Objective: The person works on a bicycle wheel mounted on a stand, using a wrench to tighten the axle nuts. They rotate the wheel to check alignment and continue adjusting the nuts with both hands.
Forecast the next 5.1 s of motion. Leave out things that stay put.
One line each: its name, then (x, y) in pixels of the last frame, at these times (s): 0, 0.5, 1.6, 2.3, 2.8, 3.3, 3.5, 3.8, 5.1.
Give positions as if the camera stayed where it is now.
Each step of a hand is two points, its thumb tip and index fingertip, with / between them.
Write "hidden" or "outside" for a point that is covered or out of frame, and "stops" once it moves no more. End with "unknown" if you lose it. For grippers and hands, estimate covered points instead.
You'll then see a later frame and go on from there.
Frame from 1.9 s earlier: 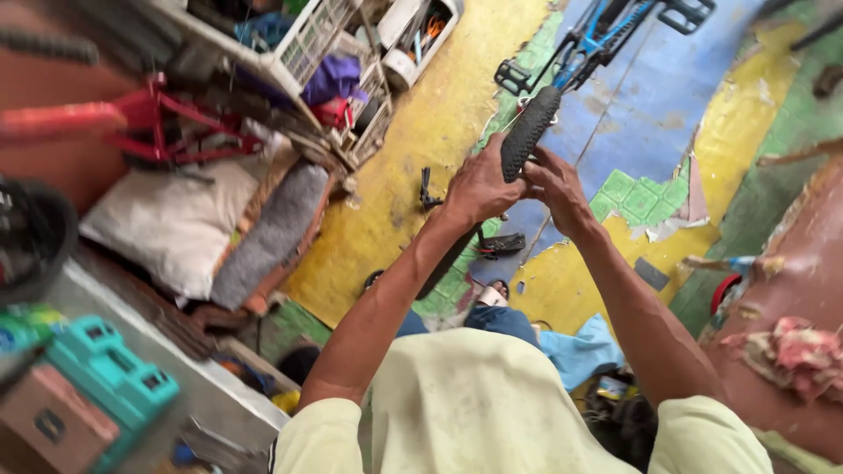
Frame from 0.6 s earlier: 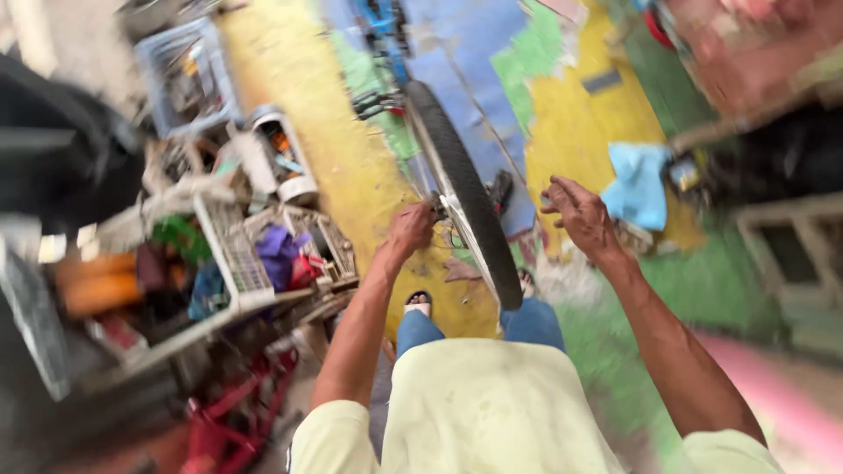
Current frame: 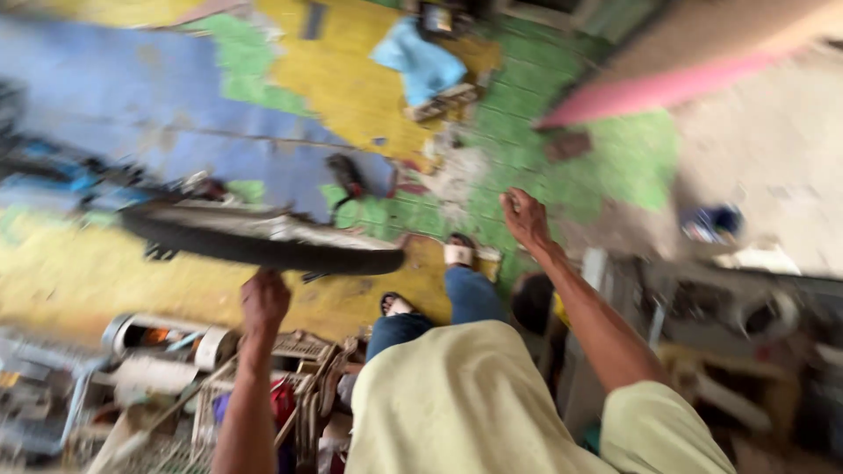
metal wrench: hidden (672, 325) (665, 330) (465, 314) (284, 299) (275, 293) (285, 291) (294, 288) (280, 283)
left hand: (278, 264)/(280, 273) (381, 279)/(373, 280) (461, 255)/(450, 254) (407, 285)/(398, 288) (258, 271)/(273, 268) (270, 260)/(279, 254) (275, 263)/(279, 257) (287, 267)/(276, 259) (277, 263)/(286, 256)
right hand: (495, 189)/(504, 179) (596, 253)/(606, 249) (629, 354)/(637, 355) (484, 289)/(479, 284) (317, 303)/(310, 286) (301, 299)/(302, 285) (309, 299)/(308, 286) (312, 293)/(311, 282) (301, 295)/(302, 287)

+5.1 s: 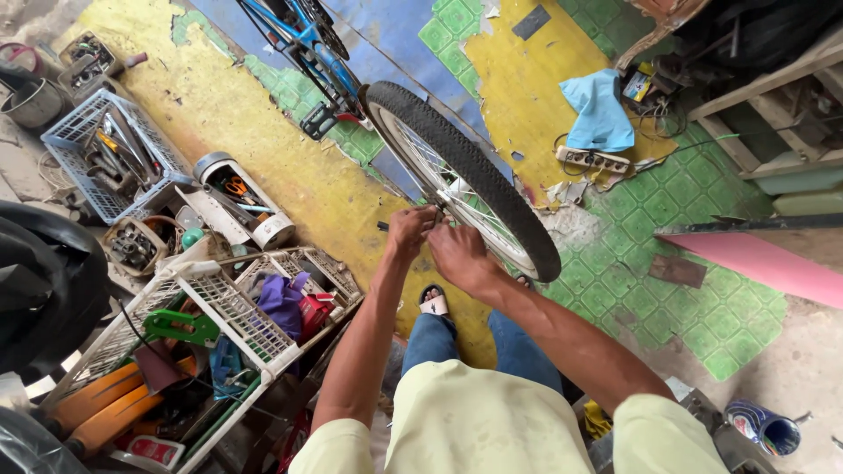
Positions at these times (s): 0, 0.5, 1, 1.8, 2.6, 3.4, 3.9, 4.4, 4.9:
right hand: (435, 243)/(439, 237) (436, 237)/(439, 216) (446, 250)/(453, 248) (445, 253)/(450, 235) (445, 249)/(453, 245) (447, 247)/(449, 231) (443, 238)/(445, 233) (444, 241)/(447, 240) (433, 239)/(438, 240)

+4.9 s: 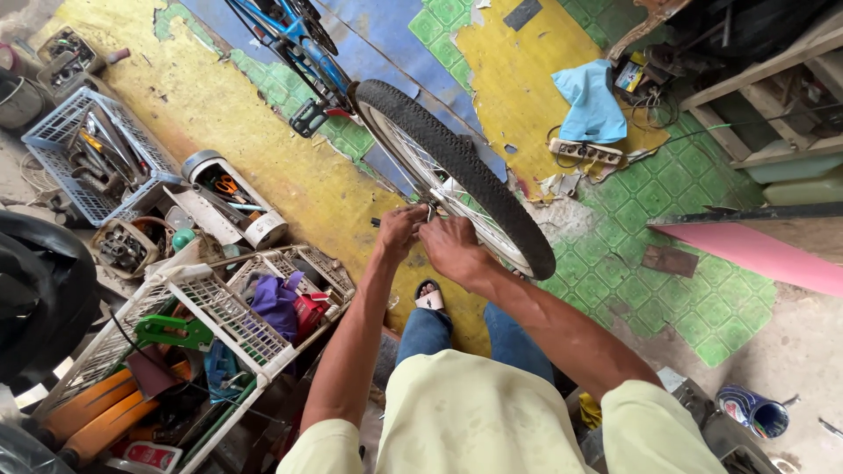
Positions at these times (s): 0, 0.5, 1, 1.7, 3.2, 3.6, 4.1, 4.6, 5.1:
left hand: (426, 198)/(434, 201) (433, 208)/(429, 200) (430, 212)/(426, 206) (430, 200)/(432, 197) (421, 201)/(430, 201) (427, 201)/(429, 201) (436, 213)/(427, 199) (426, 202)/(433, 201) (425, 196)/(437, 203)
right hand: (427, 237)/(432, 238) (438, 236)/(443, 238) (438, 236)/(443, 239) (440, 246)/(445, 236) (428, 234)/(432, 235) (442, 246)/(448, 244) (421, 220)/(429, 228) (439, 243)/(445, 236) (428, 230)/(434, 233)

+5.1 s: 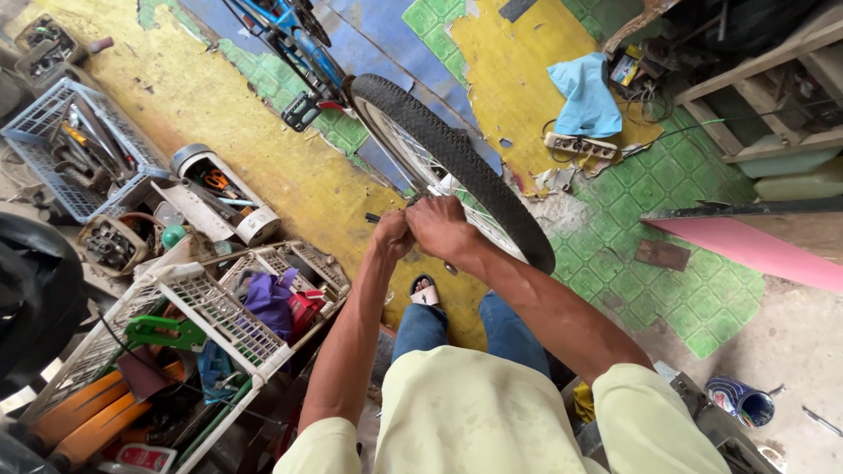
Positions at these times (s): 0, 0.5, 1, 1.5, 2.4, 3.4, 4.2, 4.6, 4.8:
right hand: (425, 228)/(432, 231) (427, 233)/(432, 222) (430, 230)/(434, 234) (426, 250)/(428, 245) (425, 224)/(425, 211) (441, 246)/(444, 244) (408, 237)/(412, 229) (442, 243)/(441, 232) (436, 237)/(440, 235)

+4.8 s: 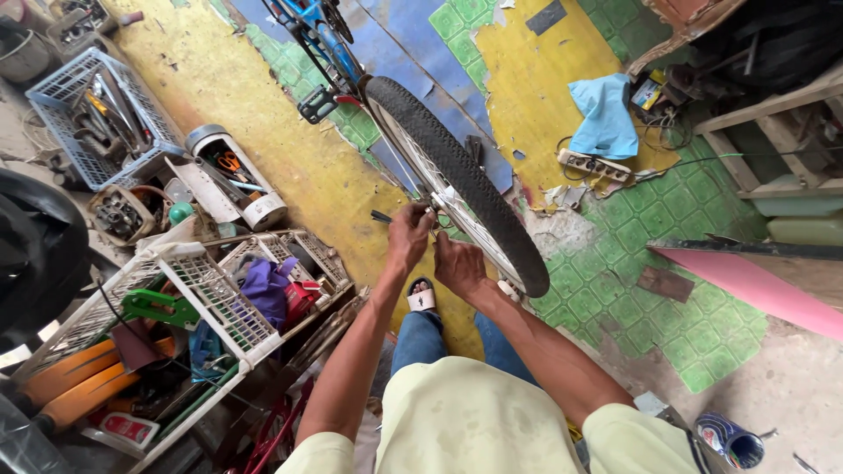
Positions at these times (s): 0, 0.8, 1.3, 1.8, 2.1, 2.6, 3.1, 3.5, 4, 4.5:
metal wrench: (437, 230) (432, 239) (430, 217) (435, 235) (437, 250) (435, 240) (438, 243) (437, 240) (435, 241) (430, 246)
left hand: (433, 209)/(428, 204) (426, 214)/(425, 210) (424, 202)/(436, 210) (433, 206)/(437, 209) (436, 215)/(431, 208) (422, 153)/(434, 183) (474, 192)/(468, 200) (514, 298)/(500, 292) (423, 212)/(414, 202) (423, 213)/(421, 205)
right hand: (435, 244)/(439, 242) (432, 249)/(438, 252) (434, 241)/(440, 243) (445, 263)/(445, 249) (439, 252)/(440, 244) (439, 250)/(438, 236) (436, 249)/(438, 243) (438, 255)/(440, 251) (435, 248)/(439, 246) (436, 257)/(438, 254)

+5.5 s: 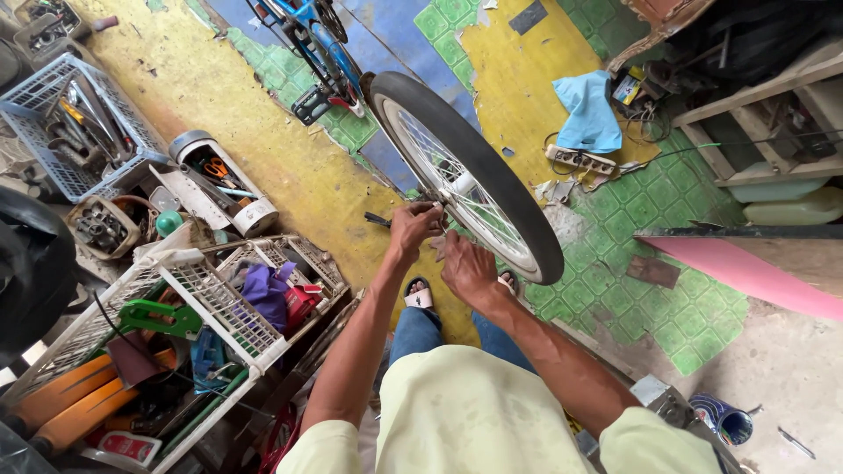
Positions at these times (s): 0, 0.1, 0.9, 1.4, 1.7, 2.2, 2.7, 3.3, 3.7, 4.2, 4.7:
bicycle wheel with black tire: (465, 179) (464, 178) (463, 179) (464, 178) (463, 177) (463, 178) (463, 178) (470, 182) (469, 183) (482, 185) (463, 183)
metal wrench: (445, 237) (442, 237) (443, 243) (443, 239) (439, 226) (439, 219) (442, 237) (446, 231) stops
left hand: (441, 204)/(441, 203) (442, 205)/(441, 204) (443, 208)/(435, 200) (438, 208)/(437, 205) (432, 202)/(438, 203) (434, 198)/(442, 202) (441, 204)/(434, 196) (489, 162)/(462, 175) (378, 77)/(382, 101) (529, 191)/(455, 165) (415, 178)/(413, 181)
right hand: (450, 254)/(455, 242) (449, 253)/(453, 243) (442, 240)/(446, 239) (451, 253)/(453, 247) (444, 250)/(447, 243) (442, 244)/(449, 224) (446, 239)/(445, 221) (447, 245)/(449, 218) (446, 239)/(446, 226) (436, 248)/(438, 233) (445, 235)/(443, 221)

